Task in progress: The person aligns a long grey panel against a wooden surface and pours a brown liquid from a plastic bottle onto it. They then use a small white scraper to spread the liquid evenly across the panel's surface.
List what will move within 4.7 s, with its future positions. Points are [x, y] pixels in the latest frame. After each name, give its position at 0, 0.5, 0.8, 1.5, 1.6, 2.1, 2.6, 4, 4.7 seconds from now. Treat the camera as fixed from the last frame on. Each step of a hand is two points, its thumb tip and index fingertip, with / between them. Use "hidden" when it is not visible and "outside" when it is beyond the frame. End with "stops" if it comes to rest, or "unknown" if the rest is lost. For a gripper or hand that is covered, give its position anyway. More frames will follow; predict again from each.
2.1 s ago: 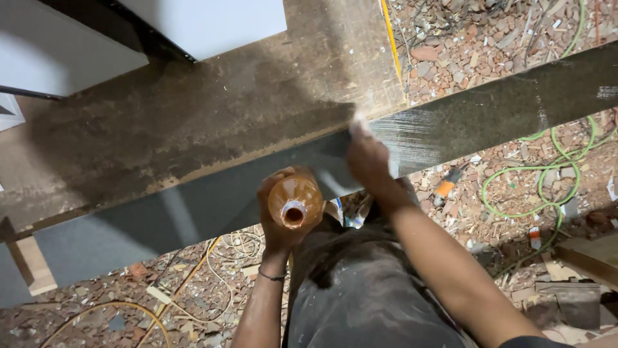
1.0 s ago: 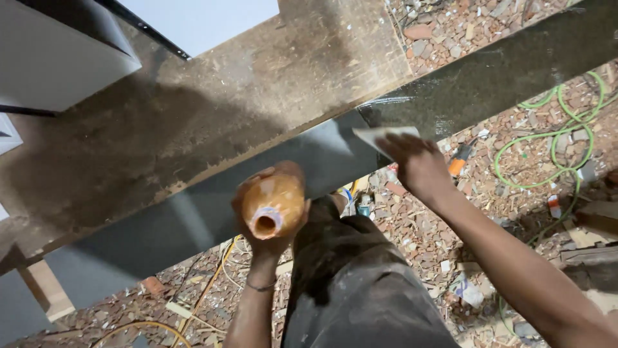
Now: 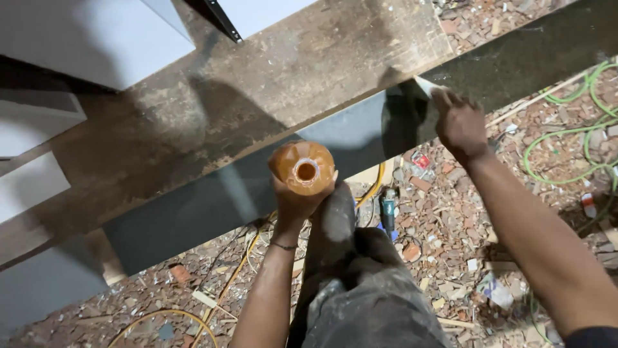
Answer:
plastic bottle of brown glue: [304, 169] [298, 178] [294, 174] [237, 197] [239, 201] [240, 210] [240, 208] [236, 212] [234, 212]
small white scraper: [430, 90] [431, 97] [340, 110] [358, 107] [323, 118] [371, 145] [362, 190] [358, 164] [317, 181]
left hand: [335, 175]/[291, 149] [331, 177]/[288, 146] [323, 183]/[282, 151] [270, 206]/[227, 177] [270, 206]/[229, 177] [272, 219]/[230, 186] [273, 213]/[230, 185] [267, 221]/[223, 189] [262, 226]/[226, 188]
right hand: [440, 105]/[428, 99] [421, 109]/[427, 94] [344, 120]/[338, 100] [356, 127]/[362, 105] [334, 132]/[333, 112] [381, 156]/[369, 143] [380, 192]/[363, 188] [372, 178]/[360, 165] [334, 191]/[321, 182]

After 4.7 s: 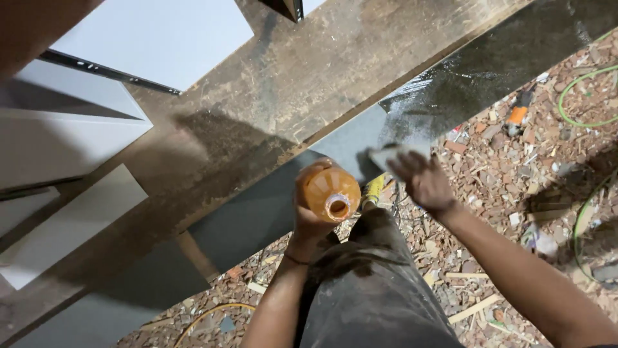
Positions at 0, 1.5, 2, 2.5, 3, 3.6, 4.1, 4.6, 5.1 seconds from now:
plastic bottle of brown glue: [330, 192] [349, 185] [392, 167] [382, 171] [381, 166] [368, 168] [339, 199] [332, 203] [255, 129]
small white scraper: [388, 158] [526, 61] [518, 130] [501, 139] [506, 134] [508, 138] [495, 134] [411, 175] [450, 143]
left hand: [359, 205]/[323, 168] [372, 179]/[338, 172] [414, 166]/[385, 117] [408, 164]/[383, 163] [404, 164]/[376, 159] [385, 171]/[357, 169] [358, 212]/[337, 196] [344, 230]/[334, 178] [291, 140]/[248, 110]
right hand: [406, 168]/[393, 158] [531, 81]/[509, 71] [528, 142]/[509, 125] [513, 148]/[509, 136] [517, 143]/[515, 132] [519, 146]/[516, 137] [507, 146]/[506, 134] [433, 180]/[414, 176] [479, 160]/[464, 145]

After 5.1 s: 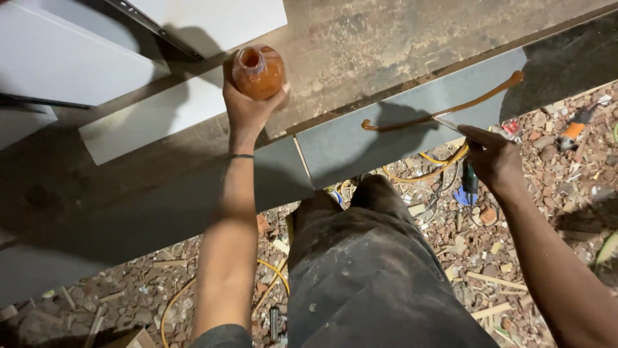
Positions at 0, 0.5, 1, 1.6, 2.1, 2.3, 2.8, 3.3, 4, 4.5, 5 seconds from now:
plastic bottle of brown glue: [259, 73] [272, 63] stops
small white scraper: [448, 125] [458, 117] [450, 117] [460, 115] [506, 109] [551, 95] [519, 128] [540, 80] [500, 52] [522, 70] [467, 96]
long grey panel: [150, 220] [150, 220] [156, 220] [173, 199] stops
left hand: [291, 91]/[255, 53] [295, 135]/[254, 118] [326, 180]/[312, 151] [327, 180]/[314, 148] [327, 185]/[315, 150] [327, 187]/[314, 152] [327, 177]/[313, 146] [324, 175]/[319, 144] [323, 176]/[316, 143] [325, 175]/[322, 143] [325, 177]/[323, 143]
right hand: [473, 145]/[462, 129] [475, 127]/[470, 120] [472, 128]/[465, 119] [478, 126]/[473, 120] [527, 114]/[515, 115] [571, 102]/[552, 99] [532, 137]/[516, 126] [549, 93]/[542, 81] [501, 74]/[500, 62] [508, 84]/[512, 68] [479, 111]/[469, 103]

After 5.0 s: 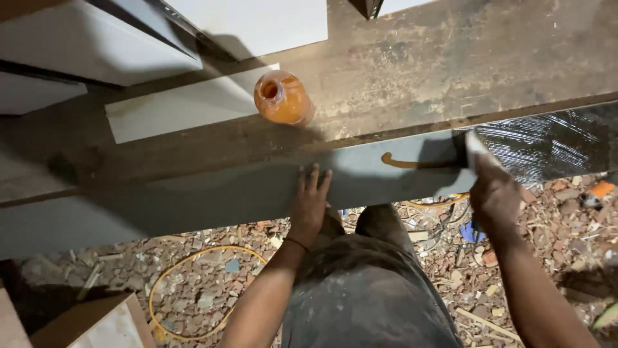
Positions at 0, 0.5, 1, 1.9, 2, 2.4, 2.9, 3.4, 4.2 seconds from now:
small white scraper: [476, 149] [485, 185] [432, 183] [458, 162] [449, 168] [417, 124] [413, 155] [371, 143] [403, 204]
left hand: [327, 204]/[329, 172] [326, 198]/[336, 170] [330, 201]/[335, 169] [333, 201]/[337, 167] [333, 201]/[337, 168] [334, 201]/[335, 169] [332, 193]/[336, 166] [335, 197]/[335, 163] [339, 195]/[336, 161]
right hand: [486, 166]/[477, 155] [506, 201]/[490, 186] [440, 202]/[432, 178] [460, 181]/[455, 160] [458, 188]/[450, 166] [418, 141]/[421, 132] [420, 186]/[411, 164] [380, 165]/[380, 140] [411, 217]/[396, 205]

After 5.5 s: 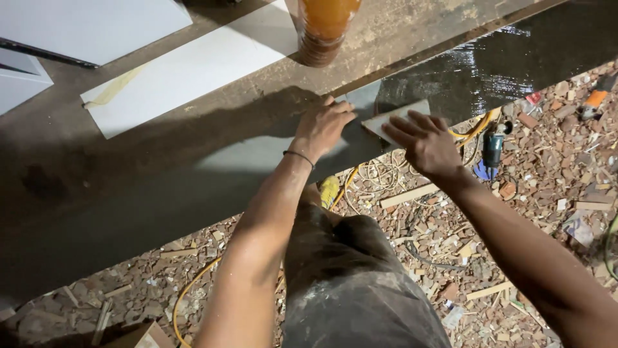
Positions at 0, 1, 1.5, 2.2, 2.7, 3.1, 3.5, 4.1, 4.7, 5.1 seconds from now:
small white scraper: [394, 122] [427, 107] [428, 98] [375, 97] [362, 93] [359, 93] [361, 93] [360, 92] [363, 94] [362, 97]
left hand: [338, 120]/[351, 117] [343, 124]/[356, 114] [344, 128]/[359, 109] [343, 128]/[362, 110] [359, 131]/[356, 109] [363, 131]/[357, 110] [362, 130]/[355, 110] [364, 128]/[352, 121] [361, 127]/[352, 109] [362, 128]/[351, 116]
right hand: [407, 138]/[388, 128] [437, 129]/[417, 123] [419, 111]/[424, 96] [401, 101]/[387, 94] [372, 111]/[357, 99] [370, 112]/[353, 97] [375, 116]/[356, 101] [364, 111]/[355, 99] [369, 114]/[354, 99] [362, 116]/[357, 102]

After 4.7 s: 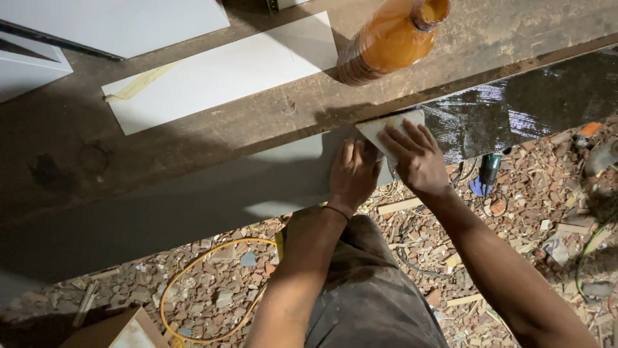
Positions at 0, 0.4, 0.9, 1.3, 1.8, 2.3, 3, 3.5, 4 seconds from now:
small white scraper: [389, 130] [388, 134] [384, 130] [386, 146] [390, 191] [362, 176] [343, 165] [348, 206] [352, 159]
long grey panel: [188, 205] [188, 205] [187, 204] [186, 203] [184, 213] [138, 226] stops
left hand: [380, 160]/[374, 142] [381, 161]/[371, 147] [364, 168]/[363, 149] [355, 185]/[351, 162] [342, 180]/[340, 153] [316, 196]/[315, 172] [296, 205]/[306, 186] [286, 207]/[300, 187] [287, 209]/[298, 183]
right hand: [392, 151]/[379, 134] [385, 152]/[382, 137] [389, 147]/[376, 129] [388, 161]/[376, 146] [401, 205]/[383, 186] [386, 194]/[363, 175] [348, 187]/[335, 167] [354, 228]/[343, 205] [352, 183]/[354, 166]

